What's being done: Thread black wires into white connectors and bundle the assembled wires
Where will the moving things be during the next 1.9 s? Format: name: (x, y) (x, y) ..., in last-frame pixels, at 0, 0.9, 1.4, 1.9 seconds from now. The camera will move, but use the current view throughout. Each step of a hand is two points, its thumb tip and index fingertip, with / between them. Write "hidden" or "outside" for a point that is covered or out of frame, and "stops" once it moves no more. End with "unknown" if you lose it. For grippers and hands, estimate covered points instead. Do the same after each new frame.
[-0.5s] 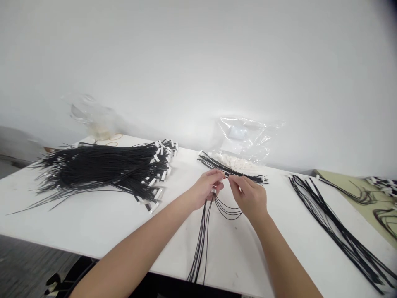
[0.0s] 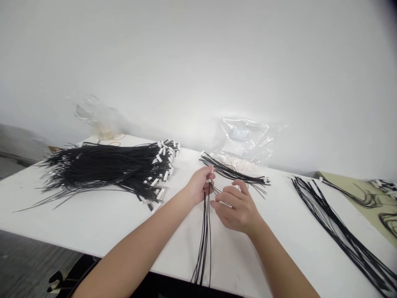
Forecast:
single black wire: hidden (276, 171) (260, 205) (244, 213)
left hand: (215, 166)/(214, 171) (215, 167)/(212, 170) (218, 169)/(218, 171) (221, 169)/(223, 171)
right hand: (220, 201)/(216, 205) (296, 171)/(291, 170) (268, 169)/(266, 168) (236, 182)/(235, 185)

